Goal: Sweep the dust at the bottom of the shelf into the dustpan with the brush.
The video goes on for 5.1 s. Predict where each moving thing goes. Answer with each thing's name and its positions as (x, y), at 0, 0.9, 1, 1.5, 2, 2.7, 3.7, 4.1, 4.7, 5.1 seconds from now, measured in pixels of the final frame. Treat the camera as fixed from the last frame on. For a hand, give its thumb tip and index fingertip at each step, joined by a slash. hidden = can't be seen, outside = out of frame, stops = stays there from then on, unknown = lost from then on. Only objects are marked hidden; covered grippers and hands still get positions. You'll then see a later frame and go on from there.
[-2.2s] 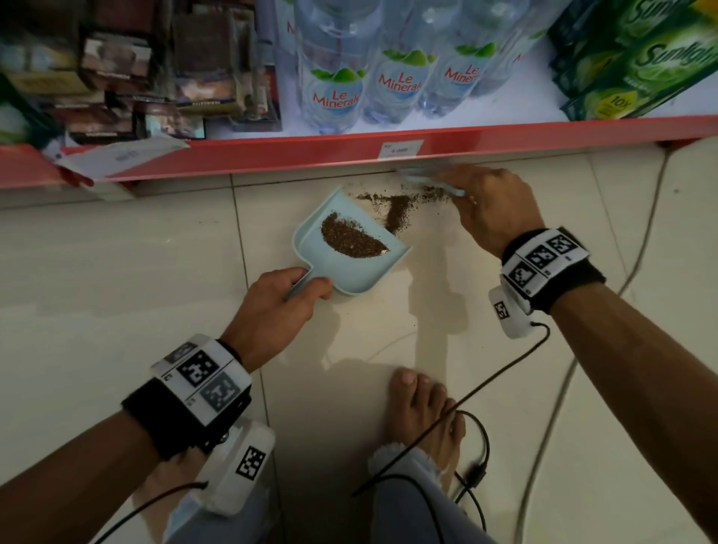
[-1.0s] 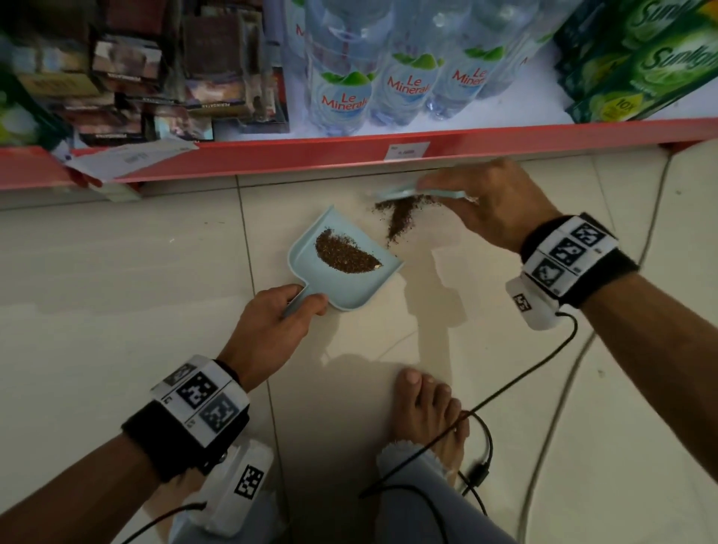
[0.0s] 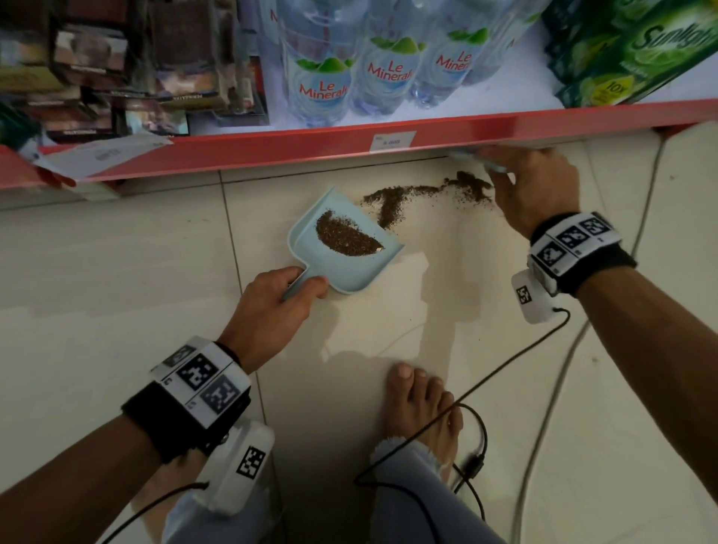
light blue dustpan: (339, 245) (351, 247) (350, 247) (349, 243) (331, 235) (338, 239) (339, 234) (339, 238) (325, 234) (324, 234)
small light blue hand brush: (473, 158) (457, 209) (503, 192) (494, 189) (454, 190) (503, 153) (454, 169) (404, 176) (404, 197) (402, 197)
left hand: (322, 276)/(317, 297) (331, 282)/(322, 302) (332, 281)/(322, 301) (331, 279)/(322, 298) (313, 272)/(314, 293) (317, 274)/(314, 296) (320, 271)/(314, 292) (321, 272)/(318, 295) (304, 272)/(305, 295) (303, 274)/(304, 297)
right hand: (489, 165)/(482, 154) (483, 214)/(469, 203) (527, 201)/(513, 194) (516, 191)/(508, 190) (477, 187)/(464, 177) (505, 158)/(504, 145) (475, 174)/(467, 165) (430, 178)/(418, 166) (438, 194)/(420, 189) (434, 195)/(420, 187)

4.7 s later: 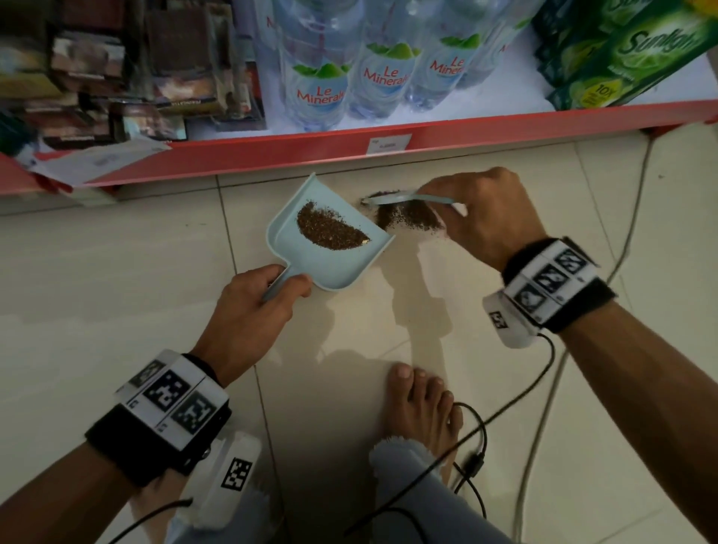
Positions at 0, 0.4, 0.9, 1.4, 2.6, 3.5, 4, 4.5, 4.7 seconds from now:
light blue dustpan: (324, 237) (323, 237) (327, 252) (318, 252) (314, 266) (333, 291) (340, 283) (333, 275) (318, 277)
small light blue hand brush: (402, 200) (400, 200) (403, 167) (409, 197) (432, 216) (415, 190) (455, 220) (470, 219) (472, 218)
left hand: (304, 274)/(305, 297) (302, 277)/(304, 299) (306, 288)/(298, 309) (298, 288)/(291, 311) (293, 300)/(293, 325) (301, 323)/(297, 347) (309, 315)/(304, 339) (305, 310)/(296, 332) (289, 311)/(283, 335)
right hand: (435, 196)/(417, 191) (432, 197)/(417, 189) (425, 181)/(415, 163) (443, 194)/(430, 185) (476, 216)/(453, 204) (451, 195)/(438, 182) (489, 220)/(473, 213) (490, 221)/(491, 239) (488, 215)/(490, 224)

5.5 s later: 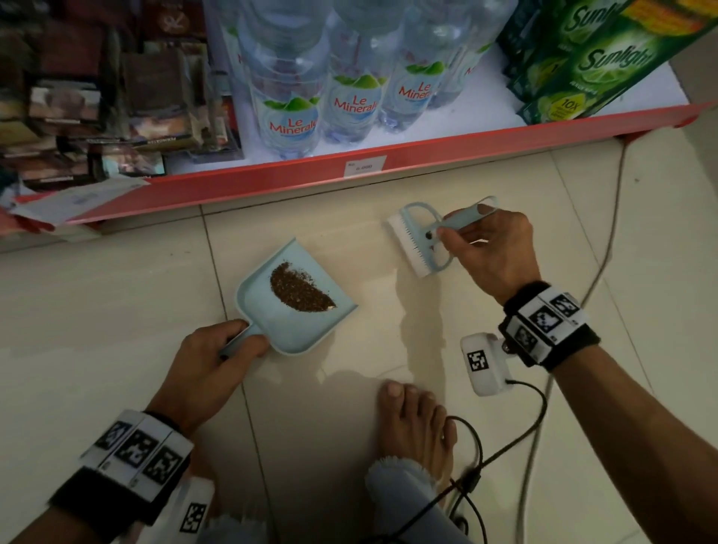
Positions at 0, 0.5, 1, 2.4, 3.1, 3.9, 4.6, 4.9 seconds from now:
light blue dustpan: (292, 301) (317, 299) (354, 286) (354, 282) (344, 277) (335, 276) (344, 275) (334, 275)
small light blue hand brush: (426, 236) (439, 240) (477, 232) (392, 206) (407, 204) (442, 176) (411, 198) (429, 242)
left hand: (266, 337)/(257, 361) (285, 335)/(278, 356) (329, 313)/(316, 333) (332, 308)/(318, 328) (325, 304)/(309, 325) (315, 304)/(305, 328) (324, 303)/(315, 326) (315, 303)/(303, 326)
right hand: (442, 231)/(446, 224) (455, 232)/(460, 225) (474, 234)/(475, 246) (422, 219)/(398, 204) (430, 202)/(413, 199) (465, 179)/(444, 173) (434, 201)/(413, 191) (458, 244)/(435, 235)

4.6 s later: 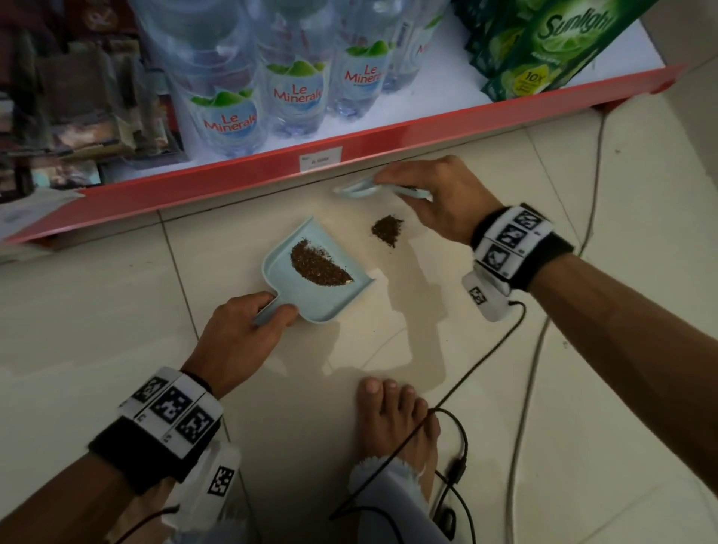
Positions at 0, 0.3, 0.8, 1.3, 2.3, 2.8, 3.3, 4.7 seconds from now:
light blue dustpan: (312, 274) (302, 274) (325, 275) (343, 273) (360, 268) (356, 271) (355, 272) (282, 280)
small light blue hand brush: (374, 188) (397, 233) (413, 192) (434, 180) (402, 222) (410, 213) (400, 217) (409, 209)
left hand: (292, 304)/(285, 328) (284, 305)/(274, 329) (305, 304)/(295, 325) (327, 299)/(311, 319) (347, 292)/(333, 317) (346, 295)/(329, 321) (346, 295)/(332, 321) (254, 310)/(250, 330)
right hand: (397, 190)/(376, 181) (427, 232)/(403, 225) (433, 198)/(422, 203) (449, 183)/(443, 183) (417, 225)/(410, 217) (429, 215)/(423, 208) (421, 219)/(415, 210) (430, 216)/(420, 203)

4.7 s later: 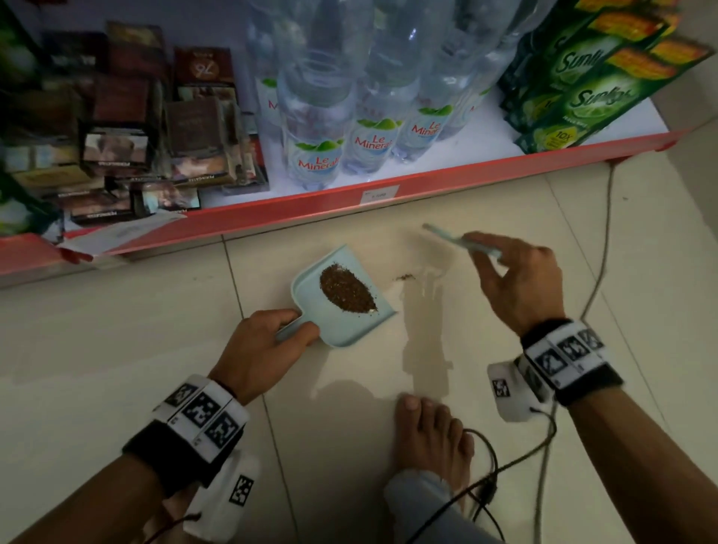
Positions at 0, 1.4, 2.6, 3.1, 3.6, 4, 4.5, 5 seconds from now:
light blue dustpan: (339, 299) (343, 327) (375, 321) (374, 323) (372, 326) (371, 327) (366, 331) (359, 334)
small light blue hand brush: (454, 241) (423, 249) (439, 280) (423, 284) (407, 303) (404, 309) (401, 310) (397, 297)
left hand: (315, 325)/(305, 344) (320, 353)/(311, 371) (360, 339)/(346, 353) (360, 342)/(343, 361) (359, 346)/(341, 365) (355, 347)/(334, 364) (350, 351)/(329, 369) (344, 354)/(327, 377)
right hand: (474, 249)/(465, 236) (439, 254)/(426, 245) (456, 283)/(446, 278) (441, 288)/(433, 293) (427, 299)/(418, 301) (414, 306)/(407, 307) (418, 300)/(407, 302) (416, 297)/(406, 289)

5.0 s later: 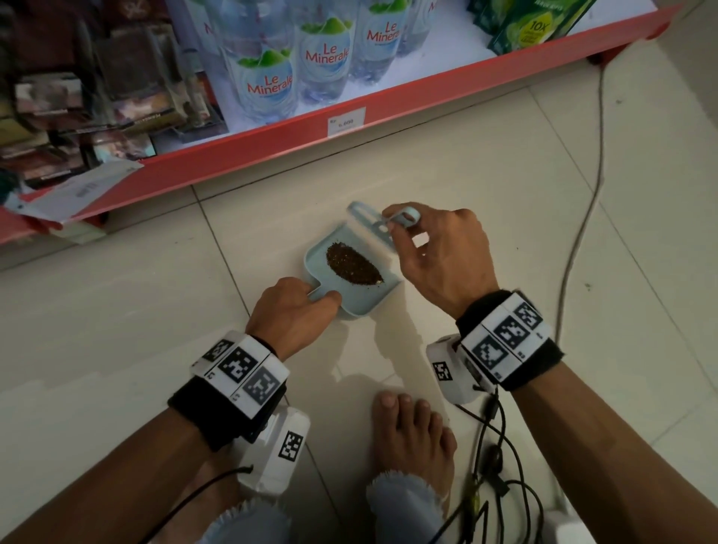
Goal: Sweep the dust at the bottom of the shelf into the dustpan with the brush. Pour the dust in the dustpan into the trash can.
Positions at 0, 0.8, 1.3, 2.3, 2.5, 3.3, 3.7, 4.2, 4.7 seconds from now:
light blue dustpan: (348, 273) (343, 277) (342, 280) (338, 283) (337, 283) (333, 284) (300, 283) (96, 337) outside
small light blue hand brush: (378, 224) (373, 251) (372, 259) (367, 264) (369, 246) (356, 266) (318, 263) (60, 295) outside
left hand: (335, 295)/(321, 318) (331, 301)/(315, 325) (330, 301)/(316, 326) (325, 307)/(307, 333) (325, 307)/(306, 333) (323, 310)/(305, 338) (289, 312)/(286, 334) (99, 385)/(106, 413) outside
right hand: (396, 220)/(387, 216) (387, 243)/(376, 239) (387, 255)/(375, 252) (377, 262)/(367, 256) (391, 246)/(382, 231) (364, 275)/(355, 264) (327, 276)/(315, 261) (63, 286)/(78, 294) outside

